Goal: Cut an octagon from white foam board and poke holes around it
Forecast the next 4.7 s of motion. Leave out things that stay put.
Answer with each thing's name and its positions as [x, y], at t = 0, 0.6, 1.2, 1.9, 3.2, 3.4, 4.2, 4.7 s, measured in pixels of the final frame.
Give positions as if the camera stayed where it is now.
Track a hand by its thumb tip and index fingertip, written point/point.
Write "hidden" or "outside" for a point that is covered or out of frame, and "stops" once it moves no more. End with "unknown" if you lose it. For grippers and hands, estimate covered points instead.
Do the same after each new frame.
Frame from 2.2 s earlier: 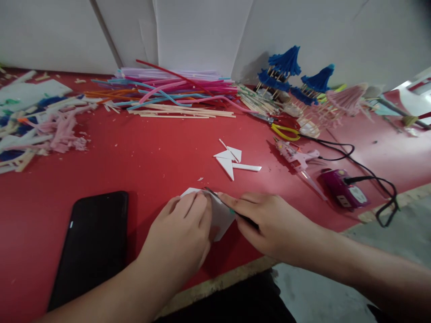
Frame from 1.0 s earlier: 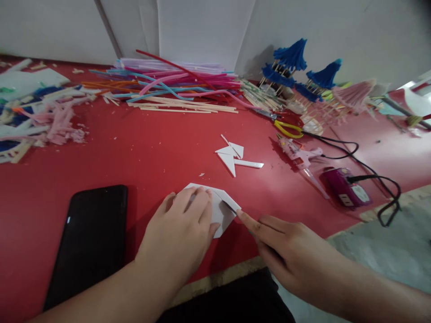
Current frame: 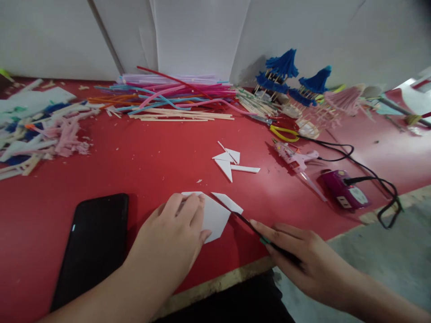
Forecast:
green and black utility knife: [271, 244] [257, 206] [247, 213] [244, 216] [269, 239] [264, 228] [237, 213] [234, 211]
trapezoid white foam offcut: [228, 202] [232, 176] stops
triangular white foam offcut: hidden hidden hidden hidden [225, 198] [225, 196] [225, 182] [225, 182]
left hand: [199, 226]/[203, 198] [197, 243]/[213, 218] [204, 227]/[211, 208] [200, 230]/[212, 205] [211, 247]/[208, 206] [210, 239]/[210, 205] [205, 228]/[200, 199] [199, 228]/[202, 200]
right hand: [274, 245]/[247, 220] [251, 204]/[232, 185] [243, 214]/[220, 198] [240, 215]/[216, 199] [268, 239]/[242, 215] [259, 226]/[237, 203] [233, 214]/[213, 190] [232, 213]/[209, 190]

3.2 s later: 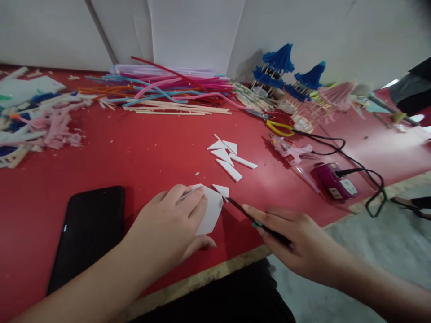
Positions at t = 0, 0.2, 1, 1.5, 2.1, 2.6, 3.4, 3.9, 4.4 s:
white foam board octagon: [206, 210] [205, 210] [201, 205] [202, 205] [203, 206] [200, 208] [192, 208] [190, 207] [210, 219]
green and black utility knife: [265, 229] [260, 219] [234, 205] [231, 203] [231, 209] [260, 233] [275, 169] [281, 179] [281, 179]
bunch of white foam scraps: [228, 153] [228, 153] [228, 153] [228, 153] [228, 153] [228, 153] [235, 158] [216, 148] [205, 140]
triangular white foam offcut: [222, 190] [222, 188] [222, 175] [222, 175] [222, 175] [222, 175] hidden hidden hidden
left hand: [208, 238]/[205, 198] [208, 230]/[208, 197] [202, 219]/[198, 191] [197, 219]/[199, 192] [205, 224]/[201, 191] [213, 231]/[200, 189] [235, 193]/[247, 171] [224, 167]/[229, 149] [239, 189]/[248, 172]
right hand: [264, 228]/[240, 207] [255, 217]/[235, 194] [230, 205]/[210, 182] [229, 204]/[206, 182] [230, 209]/[209, 189] [261, 232]/[236, 208] [270, 161]/[262, 153] [214, 235]/[197, 220] [223, 257]/[220, 251]

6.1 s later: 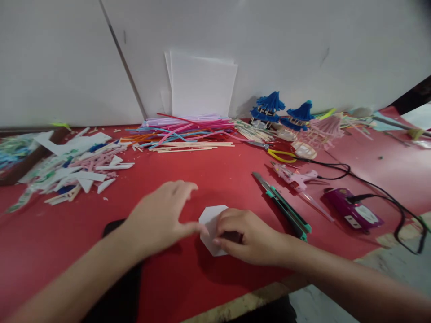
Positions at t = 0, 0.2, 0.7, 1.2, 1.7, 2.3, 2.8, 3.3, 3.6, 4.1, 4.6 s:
white foam board octagon: [214, 228] [218, 230] [208, 204] [203, 196] [201, 196] [194, 191] [201, 209] [201, 210] [200, 211] [201, 213] [205, 215]
green and black utility knife: [284, 208] [284, 208] [272, 194] [231, 198] [234, 195] [231, 194] [235, 196] [238, 202] [239, 199] [231, 202] [227, 209]
left hand: [207, 225]/[192, 193] [225, 275]/[209, 211] [207, 225]/[197, 184] [199, 216]/[183, 172] [186, 190]/[178, 176] [192, 201]/[185, 182] [192, 209]/[188, 190] [197, 223]/[197, 199] [199, 228]/[192, 191] [210, 230]/[198, 194] [202, 226]/[205, 199]
right hand: [217, 241]/[220, 252] [232, 210]/[231, 214] [269, 198]/[270, 196] [210, 190]/[221, 189] [219, 188]/[224, 185] [215, 188]/[224, 183] [223, 190]/[224, 184] [227, 198]/[226, 197] [228, 191]/[223, 177] [229, 206]/[212, 187] [232, 214]/[207, 196]

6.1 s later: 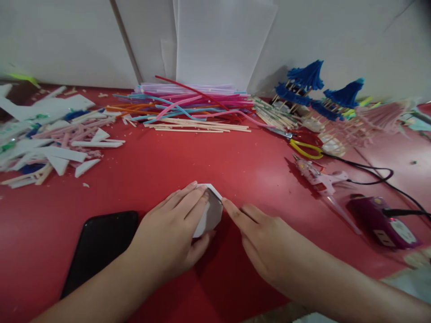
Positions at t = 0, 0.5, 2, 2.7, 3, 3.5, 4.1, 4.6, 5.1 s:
white foam board octagon: [207, 213] [206, 210] [198, 212] [209, 193] [207, 196] [209, 184] [208, 184] [208, 185] [205, 191]
green and black utility knife: [222, 203] [246, 234] [262, 171] [264, 180] [255, 200] [255, 196] stops
left hand: [205, 225]/[209, 195] [210, 227]/[209, 195] [106, 127]/[107, 134] [210, 216]/[202, 171] [204, 221]/[205, 176] [194, 186]/[192, 165] [192, 186]/[190, 166] [198, 187]/[190, 159] [199, 191]/[187, 157]
right hand: [253, 240]/[231, 226] [278, 273]/[243, 250] [255, 160]/[249, 140] [251, 163]/[252, 159] [231, 193]/[240, 182] [235, 182]/[237, 172] [235, 182]/[239, 170] [234, 183]/[237, 170] [232, 187]/[234, 175]

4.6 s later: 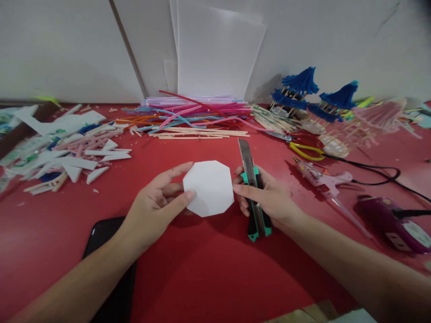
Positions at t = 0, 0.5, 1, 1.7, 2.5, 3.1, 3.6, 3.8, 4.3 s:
white foam board octagon: [208, 188] [206, 194] [201, 214] [211, 219] stops
green and black utility knife: [254, 194] [252, 195] [251, 203] [245, 212] [245, 213] [245, 213] [245, 213] [245, 216] [243, 217]
left hand: [197, 190]/[190, 164] [198, 193]/[188, 163] [192, 213]/[186, 194] [205, 228]/[213, 204] [209, 232]/[215, 206] [210, 236]/[215, 205] [209, 233]/[216, 206] [208, 233]/[215, 206] [205, 234]/[215, 206]
right hand: [232, 185]/[236, 173] [230, 189]/[233, 178] [246, 207]/[223, 182] [243, 216]/[214, 197] [246, 216]/[217, 198] [246, 217]/[216, 198] [245, 217]/[216, 197] [243, 217]/[215, 199] [240, 217]/[215, 198]

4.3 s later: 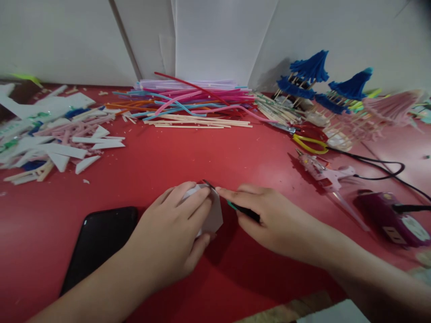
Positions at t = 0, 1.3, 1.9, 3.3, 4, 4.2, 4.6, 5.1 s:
white foam board octagon: [209, 213] [206, 213] [200, 216] stops
green and black utility knife: [243, 211] [264, 235] [249, 207] [243, 208] [243, 212] stops
tiny white foam sliver: hidden [218, 191] hidden [225, 163] stops
left hand: [204, 227]/[214, 199] [209, 227]/[215, 197] [196, 219]/[195, 200] [204, 230]/[204, 194] [203, 230]/[205, 200] [201, 230]/[206, 201] [198, 231]/[206, 202] [196, 229]/[207, 201]
right hand: [240, 211]/[214, 191] [263, 237]/[232, 211] [233, 196]/[220, 178] [247, 215]/[214, 190] [246, 217]/[208, 194] [246, 218]/[206, 195] [243, 217]/[207, 193] [241, 218]/[204, 194]

